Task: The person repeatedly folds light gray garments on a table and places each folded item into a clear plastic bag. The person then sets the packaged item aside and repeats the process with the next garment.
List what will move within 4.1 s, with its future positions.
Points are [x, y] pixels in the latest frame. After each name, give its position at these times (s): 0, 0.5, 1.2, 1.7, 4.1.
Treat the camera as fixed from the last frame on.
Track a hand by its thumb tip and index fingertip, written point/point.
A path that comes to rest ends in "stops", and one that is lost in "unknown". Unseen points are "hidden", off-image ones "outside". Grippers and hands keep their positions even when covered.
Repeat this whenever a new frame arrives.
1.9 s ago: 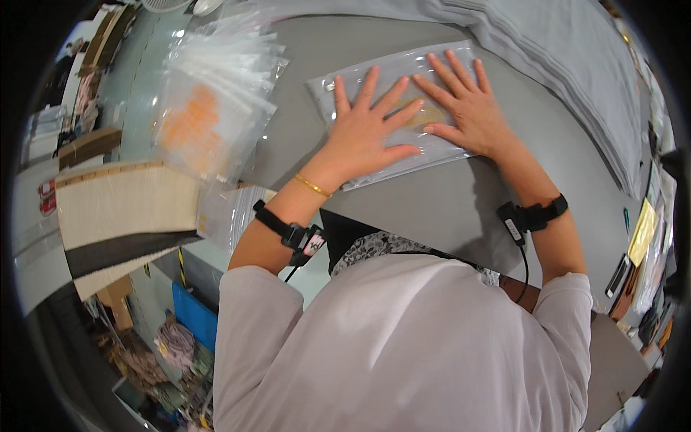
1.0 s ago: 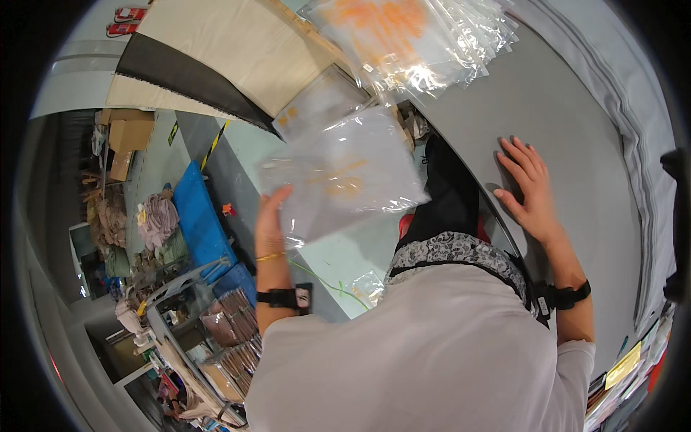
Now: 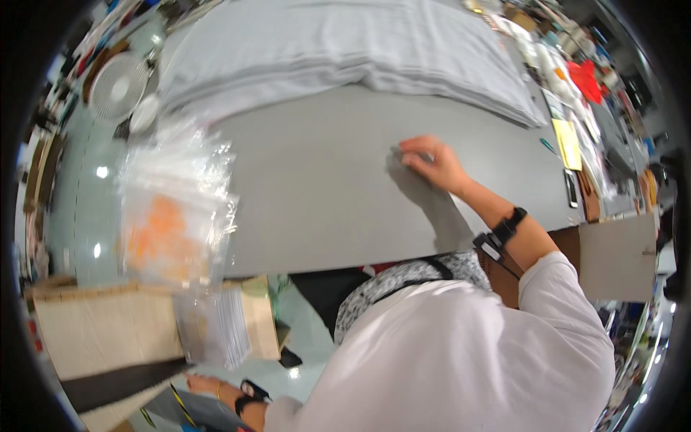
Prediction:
light gray garment: [351, 38] [421, 37] [473, 64] [435, 76] outside
left hand: [181, 367]/[189, 370] [322, 103]/[325, 107] [335, 70]/[347, 82] [222, 93]/[228, 89] unknown
right hand: [406, 161]/[402, 147] [454, 88]/[452, 81] [534, 155]/[533, 147] [567, 239]/[568, 230] [655, 147]/[657, 137]

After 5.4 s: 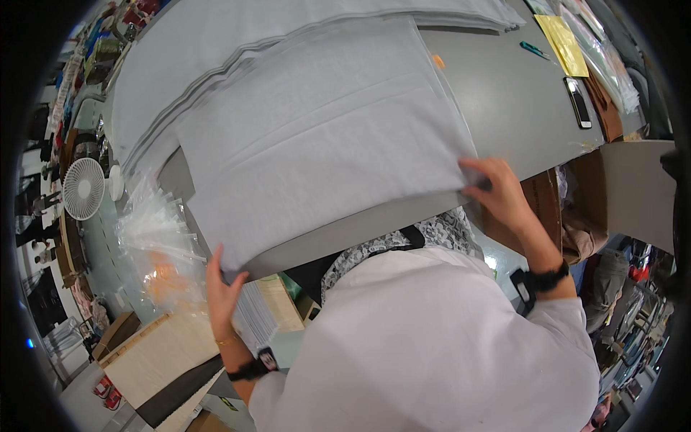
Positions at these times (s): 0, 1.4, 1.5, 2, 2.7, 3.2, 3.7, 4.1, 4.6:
light gray garment: [324, 140] [298, 140] [297, 148] [285, 148] [311, 127] [311, 127] [311, 127] [318, 132] [369, 158]
clear plastic bag with gold logo: hidden hidden hidden hidden [166, 261] [285, 243] [320, 244] [197, 119] [257, 170]
left hand: [230, 271]/[218, 248] [235, 171]/[244, 165] [245, 171]/[245, 164] [256, 181]/[238, 164] [142, 243]/[144, 247] [247, 255]/[245, 247] [254, 261]/[252, 247] [254, 161]/[230, 141] [297, 200]/[297, 186]
right hand: [470, 186]/[466, 161] [266, 162]/[268, 131] [273, 165]/[273, 133] [334, 158]/[314, 117] [323, 182]/[308, 175] [279, 243]/[269, 235] [352, 206]/[335, 193] [308, 139]/[308, 95] [345, 169]/[336, 150]

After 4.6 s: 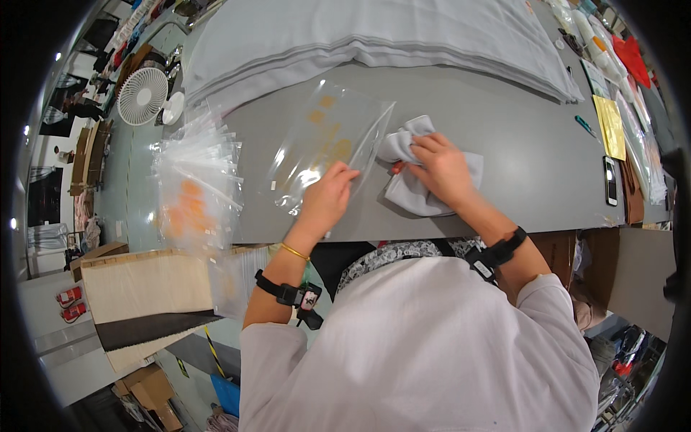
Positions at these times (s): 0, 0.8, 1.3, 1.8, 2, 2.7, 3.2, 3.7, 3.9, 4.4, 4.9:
light gray garment: [430, 171] [368, 149] [337, 134] [346, 128] [351, 126] [351, 129] [351, 132] [349, 129] [348, 126] [342, 131] [341, 135]
clear plastic bag with gold logo: [327, 146] [351, 140] [341, 132] [347, 127] [352, 125] [352, 129] [351, 132] [350, 130] [348, 128] [342, 131] [341, 135]
left hand: [353, 186]/[357, 174] [406, 254]/[413, 221] [408, 218]/[385, 175] [416, 220]/[397, 180] [417, 218]/[399, 178] [391, 237]/[392, 218] [344, 155]/[357, 123] [362, 180]/[369, 140] [364, 186]/[373, 145] [332, 212]/[337, 203] [344, 217]/[337, 217]
right hand: [406, 173]/[405, 154] [397, 190]/[375, 161] [359, 155]/[330, 143] [326, 176]/[322, 170] [321, 175]/[328, 170] [340, 185]/[322, 175] [350, 202]/[329, 186] [375, 167]/[365, 131] [399, 148]/[390, 123] [376, 193]/[365, 179] [419, 111]/[411, 106]

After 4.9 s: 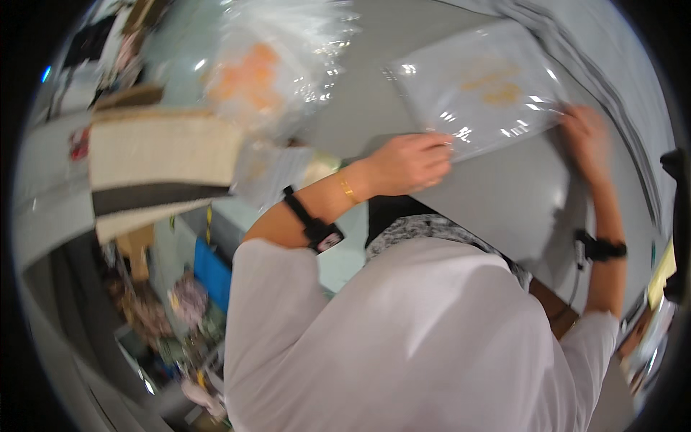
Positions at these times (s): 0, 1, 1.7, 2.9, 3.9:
light gray garment: [480, 89] [267, 165] hidden hidden hidden
clear plastic bag with gold logo: [480, 89] [267, 165] hidden hidden hidden
light gray garment: [605, 59] [605, 59] [613, 35] [592, 62] hidden
left hand: [435, 171]/[430, 168] [256, 180]/[264, 168] [323, 34]/[336, 36] outside [432, 16]/[441, 0]
right hand: [563, 125]/[559, 115] [548, 175]/[548, 178] [634, 121]/[633, 119] [614, 330]/[617, 327] unknown

